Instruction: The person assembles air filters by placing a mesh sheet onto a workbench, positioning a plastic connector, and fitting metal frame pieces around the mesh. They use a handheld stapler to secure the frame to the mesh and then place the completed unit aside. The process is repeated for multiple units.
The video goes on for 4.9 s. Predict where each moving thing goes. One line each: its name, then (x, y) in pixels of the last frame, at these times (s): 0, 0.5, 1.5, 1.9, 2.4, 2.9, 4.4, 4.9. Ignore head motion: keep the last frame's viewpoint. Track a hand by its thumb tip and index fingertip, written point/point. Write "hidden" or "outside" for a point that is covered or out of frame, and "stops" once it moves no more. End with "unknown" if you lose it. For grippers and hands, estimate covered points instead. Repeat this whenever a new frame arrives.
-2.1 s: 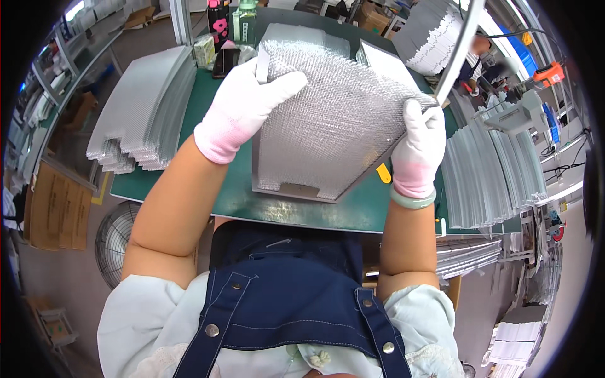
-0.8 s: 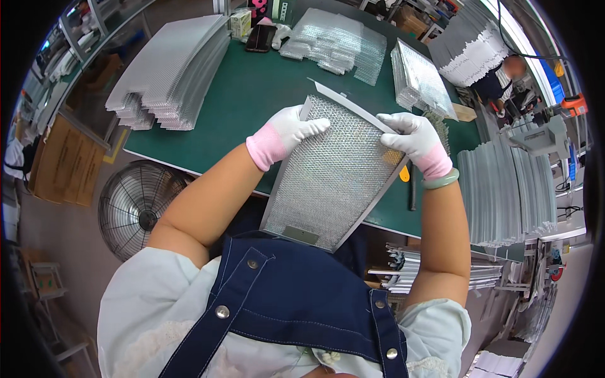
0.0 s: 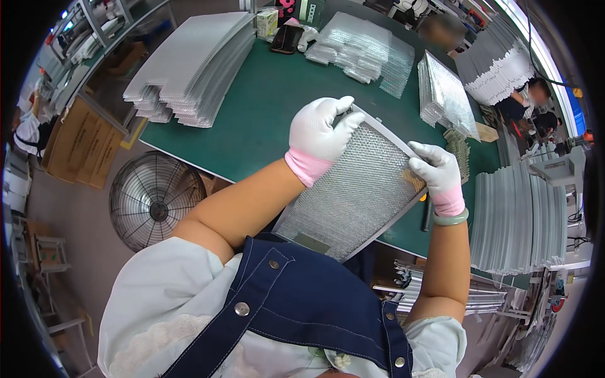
metal-framed mesh filter: (354, 187) (356, 186) (353, 196) (357, 193) (399, 100) (392, 131) (392, 129) (399, 130)
small black-handled mallet: (428, 214) (428, 214) hidden hidden hidden (429, 180) (454, 230) (454, 230)
left hand: (360, 122)/(349, 102) (357, 131)/(359, 101) (361, 144)/(365, 119) (349, 154)/(335, 111) (445, 200)/(466, 163) (422, 218)/(425, 197) (430, 223)/(430, 203) (427, 220)/(427, 202)
right hand: (410, 162)/(409, 146) (415, 166)/(413, 149) (376, 147)/(385, 125) (380, 143)/(386, 125) (454, 222)/(463, 197) (426, 185)/(436, 187) (450, 205)/(455, 195) unknown

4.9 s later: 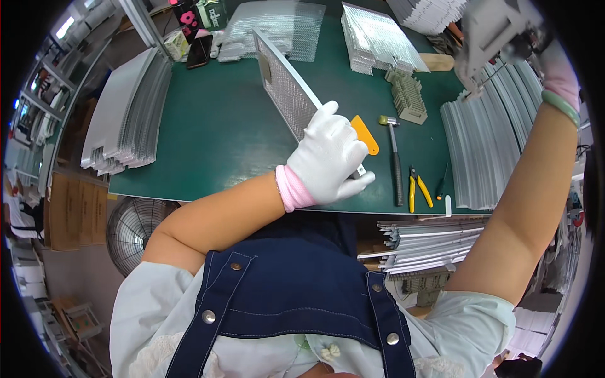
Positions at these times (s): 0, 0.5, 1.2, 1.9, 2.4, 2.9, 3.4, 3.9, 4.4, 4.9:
metal-framed mesh filter: (293, 96) (304, 97) (305, 97) (305, 98) (308, 97) (271, 161) (369, 217) (366, 265) (378, 258) (381, 229)
orange and gray power fastening tool: hidden hidden (505, 90) (469, 55) (448, 51) (481, 90) (481, 112) (408, 126) (430, 128) (517, 177)
left hand: (365, 179)/(354, 160) (382, 173)/(371, 157) (389, 170)/(375, 155) (391, 167)/(374, 149) (393, 158)/(400, 141) (265, 110)/(244, 105) (334, 179)/(333, 161) (326, 257)/(332, 252) (346, 247)/(349, 240) (366, 206)/(371, 194)

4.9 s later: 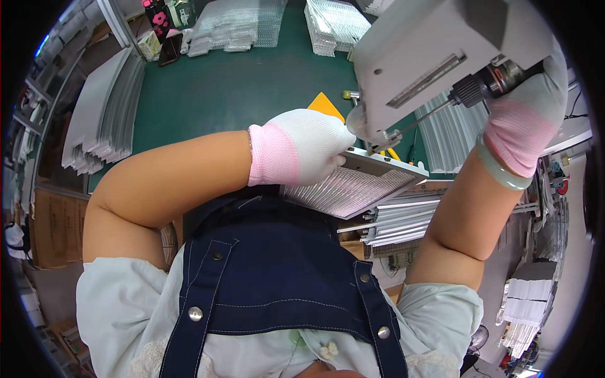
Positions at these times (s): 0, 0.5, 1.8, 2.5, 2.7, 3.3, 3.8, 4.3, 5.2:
metal-framed mesh filter: (350, 181) (347, 179) (346, 181) (271, 84) (249, 124) (291, 119) (571, 114) (536, 92) hidden
orange and gray power fastening tool: (444, 57) (444, 61) (450, 61) (465, 24) (450, 16) (483, 20) stops
fine notched mesh sheet: (93, 102) (93, 102) (93, 102) (93, 102) (93, 102) (93, 102) (97, 101) (98, 104) (249, 112)
left hand: (331, 160)/(335, 149) (331, 160)/(323, 153) (343, 158)/(332, 147) (187, 126)/(191, 100) (238, 183)/(240, 170) (277, 197)/(279, 176) (85, 136)/(70, 136) (76, 155)/(74, 146) (229, 174)/(207, 161)

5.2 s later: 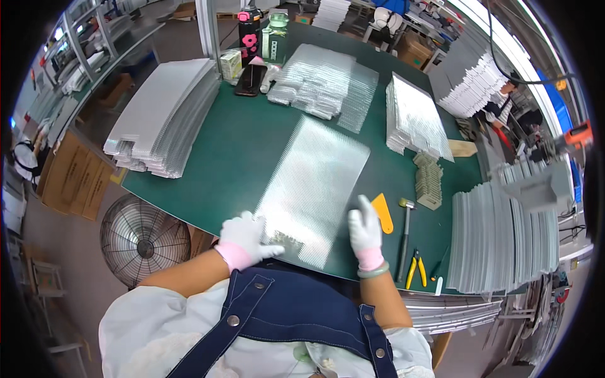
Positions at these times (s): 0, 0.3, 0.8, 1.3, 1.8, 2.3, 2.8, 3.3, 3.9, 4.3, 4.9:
fine notched mesh sheet: (312, 189) (316, 196) (316, 200) (316, 200) (315, 201) (316, 198) stops
coarse notched mesh sheet: (357, 97) (357, 97) (371, 52) (316, 194) (314, 197) (316, 196) stops
left hand: (278, 248)/(259, 225) (296, 215)/(302, 182) (294, 185)/(296, 161) (284, 200)/(272, 172) (289, 200)/(272, 176) (288, 202)/(274, 179) (285, 202)/(289, 183) (286, 203)/(287, 187) stops
right hand: (354, 212)/(362, 201) (368, 116)/(375, 120) (375, 120)/(384, 107) (324, 245)/(354, 231) (329, 239)/(354, 227) (329, 240)/(354, 227) (367, 207)/(388, 199) (416, 129)/(435, 130) (436, 124)/(443, 131) (440, 153)/(459, 157) (454, 133)/(470, 136)

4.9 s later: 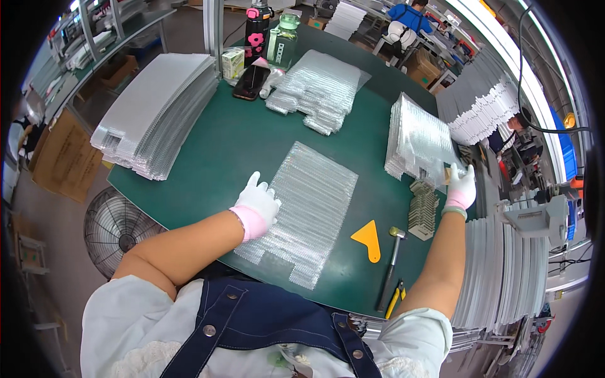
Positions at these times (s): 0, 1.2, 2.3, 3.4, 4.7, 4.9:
fine notched mesh sheet: (305, 211) (305, 211) (304, 213) (299, 226) (292, 228) (293, 231)
coarse notched mesh sheet: (305, 210) (305, 210) (303, 213) (300, 226) (292, 228) (293, 232)
shiny notched mesh sheet: (427, 140) (301, 214) (300, 215) (301, 228) (292, 231) (293, 234)
gray-green plastic connector: hidden hidden hidden (423, 232) (378, 249) (360, 289)
left hand: (272, 220)/(272, 205) (273, 227)/(258, 193) (277, 223)/(258, 194) (258, 280)/(256, 265) (244, 262)/(249, 264) (248, 265)/(255, 268)
right hand: (456, 164)/(472, 169) (321, 267)/(342, 258) (319, 261)/(338, 257) (415, 244)/(417, 239) (395, 254)/(395, 253) (376, 290)/(368, 284)

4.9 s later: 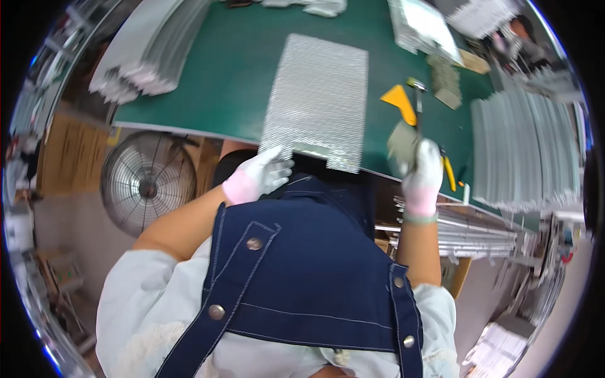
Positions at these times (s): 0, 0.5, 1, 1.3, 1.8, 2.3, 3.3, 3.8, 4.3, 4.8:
gray-green plastic connector: (404, 146) (309, 170) (308, 169) (309, 166) (307, 165) (311, 168) (315, 162) (328, 165) (328, 165) (328, 170)
left hand: (277, 148)/(285, 155) (283, 149)/(294, 149) (284, 152)/(293, 150) (293, 158)/(298, 166) (290, 159)/(295, 167) (300, 162)/(300, 172) (314, 133)/(332, 114) (324, 146)/(334, 119) (337, 148)/(344, 116) (323, 147)/(340, 125)
right hand: (421, 142)/(410, 141) (318, 172)/(312, 167) (317, 170)/(309, 167) (318, 165)/(311, 163) (340, 161)/(324, 163) (348, 159)/(328, 160) (314, 164)/(302, 173) (332, 162)/(318, 175) (330, 160)/(314, 175) (330, 166)/(317, 175)

